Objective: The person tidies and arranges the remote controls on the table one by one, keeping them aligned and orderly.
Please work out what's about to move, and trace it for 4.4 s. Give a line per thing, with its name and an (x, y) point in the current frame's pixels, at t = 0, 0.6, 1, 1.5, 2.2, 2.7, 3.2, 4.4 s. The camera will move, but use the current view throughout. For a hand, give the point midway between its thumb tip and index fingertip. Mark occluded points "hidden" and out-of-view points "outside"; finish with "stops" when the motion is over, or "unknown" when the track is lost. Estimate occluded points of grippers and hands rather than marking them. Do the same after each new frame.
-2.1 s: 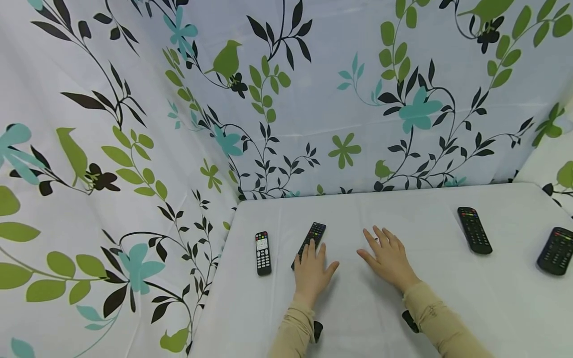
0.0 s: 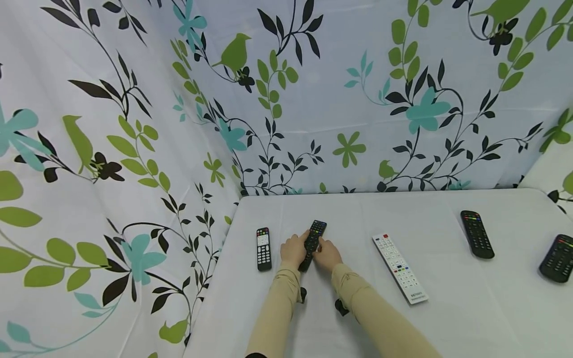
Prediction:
long black remote: (312, 246) (311, 246) (312, 247) (315, 250) (321, 258) (324, 264) (327, 270) (328, 271)
left hand: (302, 238) (300, 240) (301, 240) (304, 243) (309, 250) (313, 255) (316, 263) (317, 261)
right hand: (312, 244) (310, 248) (311, 249) (316, 252) (323, 259) (326, 265) (330, 272) (332, 272)

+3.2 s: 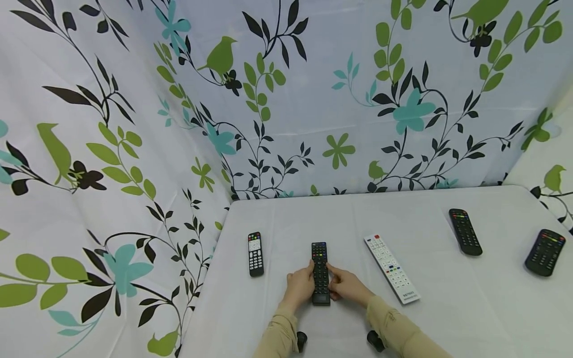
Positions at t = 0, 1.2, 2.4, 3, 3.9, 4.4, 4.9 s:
small black remote with white buttons: (255, 254) (255, 254) (255, 254) (256, 254) (265, 257) (274, 261) (278, 264)
left hand: (308, 266) (309, 264) (264, 241) (242, 251) (252, 252) (262, 255) (267, 259)
right hand: (323, 274) (324, 274) (286, 250) (280, 257) (277, 261) (275, 265) (280, 265)

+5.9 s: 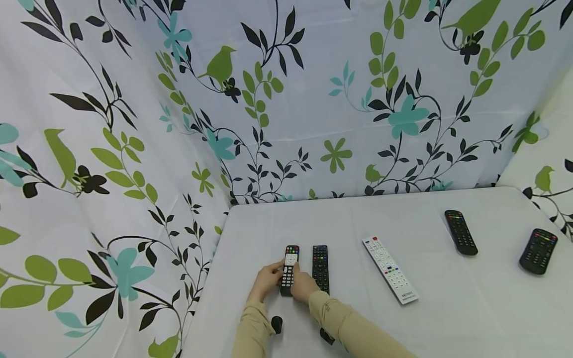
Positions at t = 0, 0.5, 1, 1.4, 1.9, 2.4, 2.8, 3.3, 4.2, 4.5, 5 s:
left hand: (279, 265) (280, 266) (281, 267) (281, 266) (273, 261) (302, 252) (322, 249) (353, 253) (375, 266) (376, 266) (371, 265)
right hand: (291, 275) (292, 275) (294, 275) (293, 274) (292, 267) (308, 253) (331, 251) (360, 247) (397, 251) (393, 257) (387, 262)

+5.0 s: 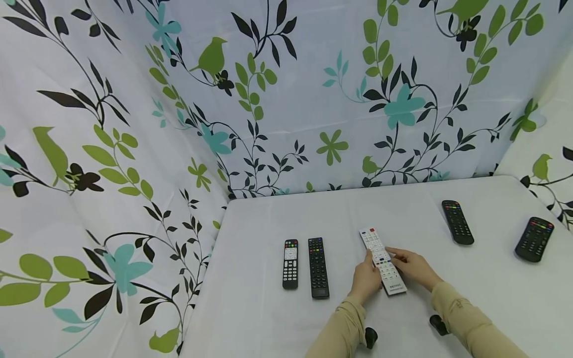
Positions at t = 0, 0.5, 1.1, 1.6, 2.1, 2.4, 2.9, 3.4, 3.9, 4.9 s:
long white remote: (382, 261) (371, 263) (357, 264) (352, 264) stops
rounded black remote: (457, 222) (457, 222) (457, 222) (457, 222) (457, 222) (457, 222) (457, 222) (457, 222) (456, 223) (441, 229)
left hand: (367, 257) (358, 260) (344, 265) (339, 264) (339, 263) (344, 257) (384, 246) (402, 248) (405, 254) (401, 253)
right hand: (383, 254) (372, 257) (359, 259) (354, 258) (355, 257) (374, 251) (434, 227) (470, 224) (467, 226) (447, 233)

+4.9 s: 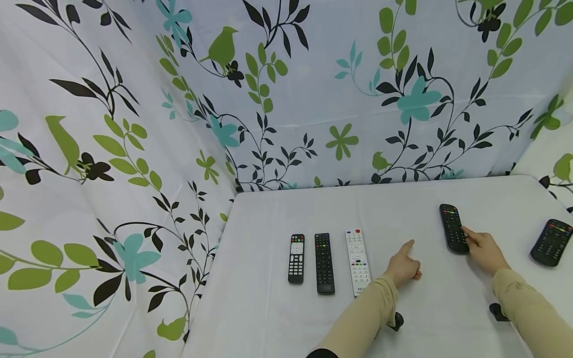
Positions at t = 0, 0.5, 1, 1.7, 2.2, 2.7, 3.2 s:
rounded black remote: (454, 229) (440, 234) (425, 238) (417, 245) (412, 251) (406, 252) (401, 253)
left hand: (410, 252) (413, 250) (414, 247) (404, 249) (401, 256) (396, 259) (392, 261)
right hand: (459, 233) (446, 238) (431, 242) (423, 245) (419, 251) (411, 253) (407, 256)

